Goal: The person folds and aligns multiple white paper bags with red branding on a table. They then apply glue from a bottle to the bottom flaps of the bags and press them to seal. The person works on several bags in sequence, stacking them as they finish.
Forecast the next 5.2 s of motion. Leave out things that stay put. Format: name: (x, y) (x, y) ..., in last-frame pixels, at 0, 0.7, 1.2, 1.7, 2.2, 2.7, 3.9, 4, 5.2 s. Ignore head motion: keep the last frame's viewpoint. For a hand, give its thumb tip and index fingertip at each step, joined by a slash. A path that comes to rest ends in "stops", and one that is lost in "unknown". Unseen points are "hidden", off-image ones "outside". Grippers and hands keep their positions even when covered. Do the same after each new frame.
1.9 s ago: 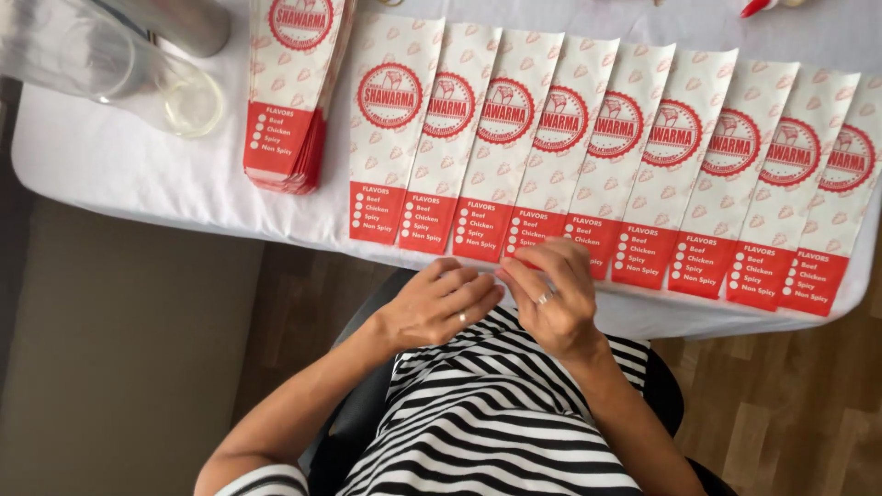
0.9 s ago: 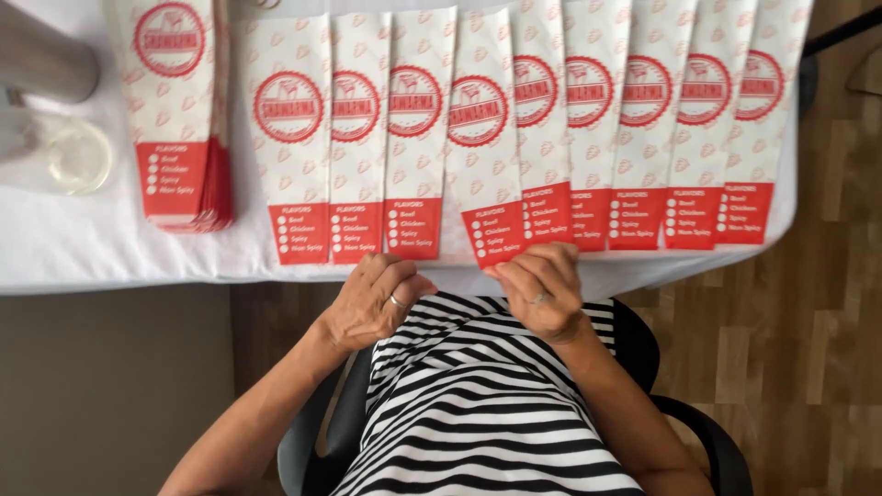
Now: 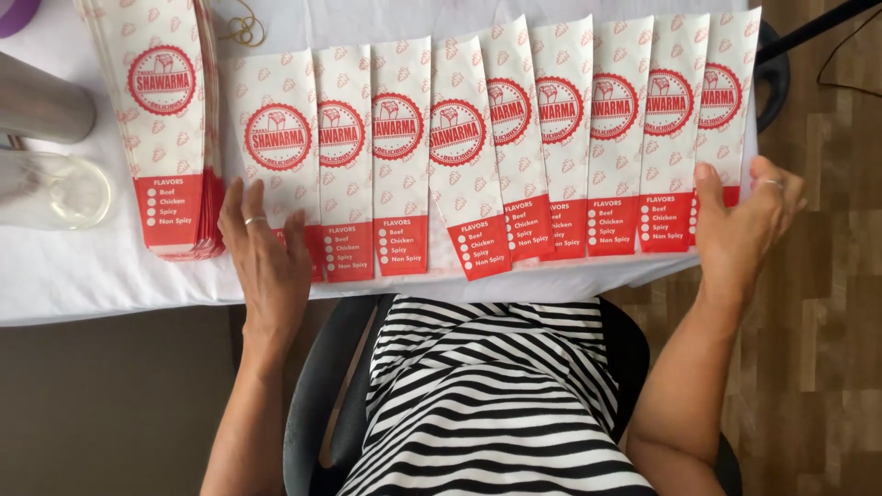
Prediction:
bunch of white and red paper bags: (503, 149) (461, 156) (462, 145) (481, 133) (441, 77) (428, 102) (488, 138) (486, 141) (492, 148)
left hand: (293, 211)/(253, 182) (342, 177)/(279, 157) (435, 177)/(387, 149) (470, 153)/(429, 121) (419, 99)/(451, 80) (442, 104)/(425, 77) (426, 153)/(379, 96) (434, 159)/(382, 96) (429, 152)/(386, 104)
right hand: (701, 173)/(754, 164) (646, 171)/(633, 163) (518, 178)/(513, 138) (476, 181)/(486, 107) (552, 115)/(545, 115) (541, 219)/(598, 119) (665, 145)/(667, 117) (668, 157)/(658, 105) (642, 146)/(643, 149)

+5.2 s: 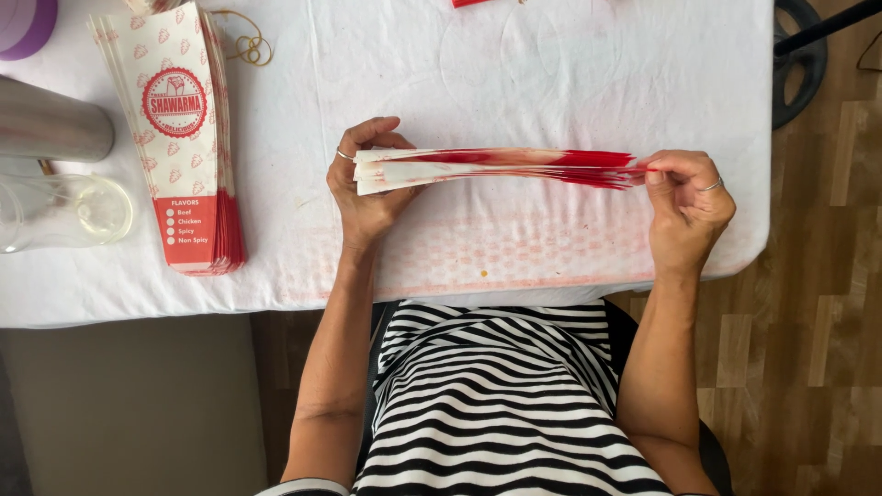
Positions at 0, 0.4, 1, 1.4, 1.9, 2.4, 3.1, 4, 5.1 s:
bunch of white and red paper bags: (499, 167) (497, 166) (494, 164) (496, 166) (497, 165) (496, 165) (503, 184) (545, 421) (498, 273)
left hand: (436, 170)/(394, 124) (434, 167)/(395, 124) (432, 167)/(396, 125) (434, 166)/(396, 123) (436, 167)/(396, 123) (433, 164)/(400, 126) (420, 180)/(378, 128) (597, 365)/(572, 357) (429, 173)/(437, 168)
right hand: (653, 163)/(654, 166) (641, 165)/(645, 165) (635, 156)/(635, 154) (593, 183)/(632, 133) (636, 170)/(639, 173) (587, 193)/(649, 129) (627, 189)/(661, 166) (586, 335)/(596, 327) (565, 143)/(550, 108)

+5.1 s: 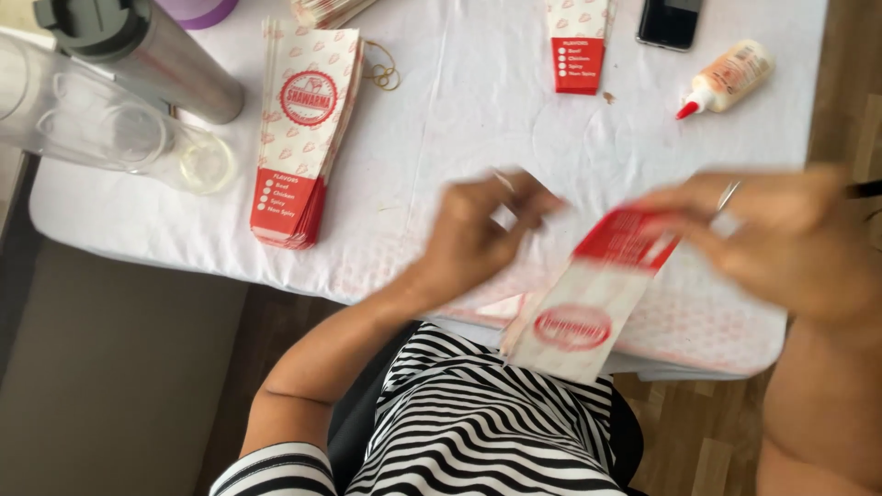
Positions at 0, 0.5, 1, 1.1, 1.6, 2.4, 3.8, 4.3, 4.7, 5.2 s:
bunch of white and red paper bags: (590, 293) (578, 37) (574, 79) (574, 79) hidden hidden hidden hidden hidden hidden
fanned stack of shawarma paper bags: hidden hidden (302, 116) (311, 124) (429, 196) stops
white and red shawarma paper bag: (300, 134) (300, 134) (313, 128) (334, 133) (534, 204) (593, 230) stops
left hand: (538, 207)/(546, 204) (335, 197)/(286, 168) (291, 202)/(301, 198) (315, 205)/(323, 207) (521, 287)/(527, 269) (573, 337)/(570, 329) (575, 336)/(568, 333) (573, 330)/(564, 330) (556, 328)/(567, 326) (553, 329)/(570, 325)
right hand: (652, 212)/(647, 183) (627, 12)/(632, 48) (595, 105)/(595, 82) (600, 132)/(596, 112) (531, 259)/(532, 259) (604, 290)/(624, 283) (587, 336)/(588, 337) (586, 330)/(590, 333) (587, 332)/(592, 331) (586, 319)/(602, 317)

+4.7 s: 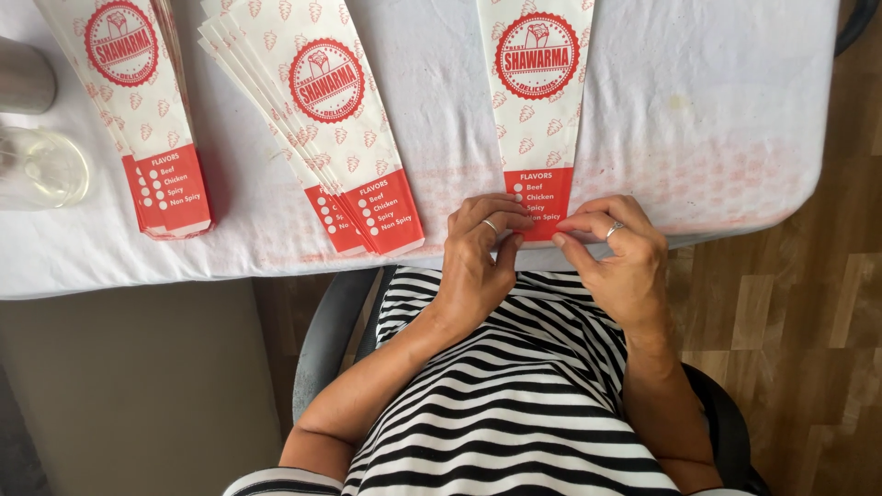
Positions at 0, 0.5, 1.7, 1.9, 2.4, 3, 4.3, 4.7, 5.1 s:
white and red shawarma paper bag: (537, 103) (535, 101) (762, 72) (765, 71) (779, 73) stops
white and red shawarma paper bag: (343, 118) (343, 118) (325, 112) (314, 114) (470, 104) (595, 99) (598, 94) (597, 93) (674, 85)
left hand: (520, 234)/(529, 229) (517, 236)/(533, 227) (367, 172)/(284, 134) (339, 171)/(281, 148) (456, 172)/(447, 148) (596, 250)/(590, 242) (576, 227)/(580, 227) (577, 229)/(583, 227) (393, 159)/(350, 142)
right hand: (557, 229)/(561, 227) (553, 214)/(572, 206) (783, 181)/(801, 180) (785, 180)/(802, 179) (640, 186)/(621, 182) (620, 177)/(633, 168) (627, 218)/(632, 214) (625, 183)/(641, 184) (704, 172)/(715, 175)

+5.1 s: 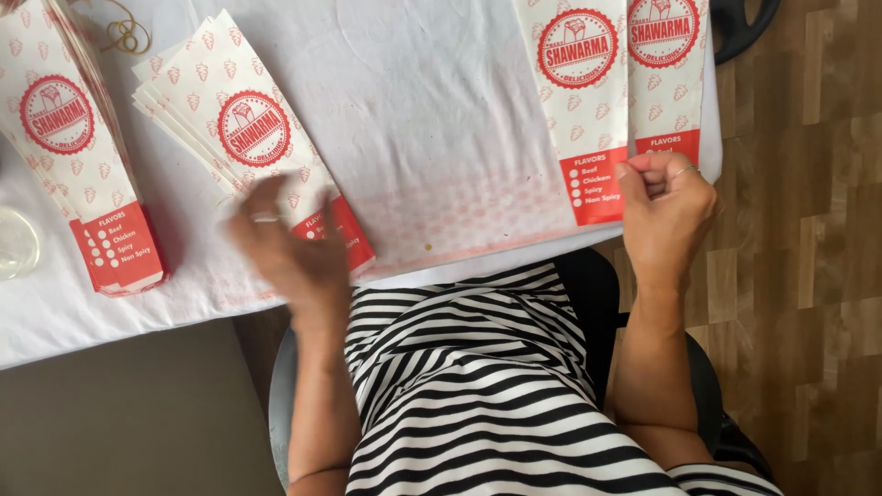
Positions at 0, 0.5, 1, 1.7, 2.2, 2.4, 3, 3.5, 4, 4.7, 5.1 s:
white and red shawarma paper bag: (584, 91) (597, 89) stops
white and red shawarma paper bag: (271, 158) (260, 157) (252, 157) (470, 131) (528, 108) (533, 107) stops
white and red shawarma paper bag: hidden hidden hidden (254, 165) (254, 165) (254, 165) (254, 165) (254, 165) (254, 165) (250, 169) (227, 174)
left hand: (335, 189)/(287, 180) (277, 196)/(241, 193) (268, 186)/(246, 200) (440, 169)/(438, 176) (547, 241)/(541, 231) (551, 239)/(546, 234) (547, 233)/(546, 229) (550, 226)/(543, 227) (542, 221)/(545, 222) (321, 212)/(233, 208) (249, 226)/(211, 220)
right hand: (624, 166)/(633, 168) (631, 163)/(641, 171) (628, 166)/(638, 168) (515, 198)/(524, 181) (562, 157)/(576, 147) (570, 155)/(583, 146) (569, 225)/(573, 224) (571, 216)/(576, 218) (574, 212)/(572, 212) (431, 232)/(434, 212) (366, 235)/(370, 216)

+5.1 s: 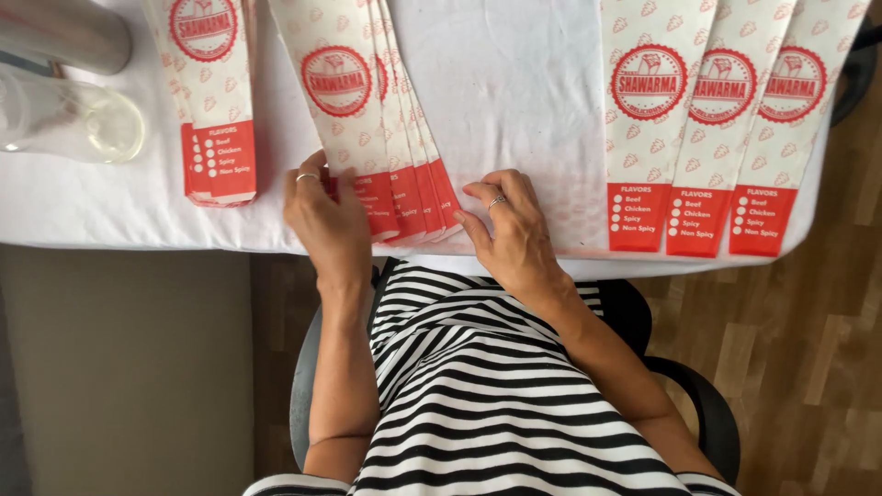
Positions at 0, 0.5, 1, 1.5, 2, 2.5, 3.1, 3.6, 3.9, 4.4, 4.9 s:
fanned stack of shawarma paper bags: (383, 121) (383, 121) (383, 121) (383, 121) (383, 121) (383, 121) (383, 121) (366, 114) (362, 112) (378, 103) (344, 94)
white and red shawarma paper bag: (347, 117) (575, 117) (596, 120) (602, 119) (603, 121) (601, 122) stops
white and red shawarma paper bag: hidden hidden hidden hidden hidden hidden hidden (420, 134) (416, 132) (474, 145) (519, 171)
left hand: (349, 172)/(320, 156) (543, 176)/(537, 172) (585, 254)/(584, 247) (586, 249)/(584, 246) (590, 247)/(583, 244) (581, 242)/(581, 242) (446, 167)/(382, 132) (406, 154)/(312, 119) (402, 155)/(312, 117) (431, 165)/(387, 135) (394, 124)/(411, 85)
right hand: (459, 208)/(469, 192) (586, 196)/(606, 177) (609, 190)/(623, 189) (616, 220)/(622, 218) (602, 243)/(604, 244) (594, 236)/(607, 235) (605, 238)/(604, 236) (468, 214)/(481, 199) (431, 208)/(450, 199) (550, 204)/(555, 200) (619, 227)/(621, 207)

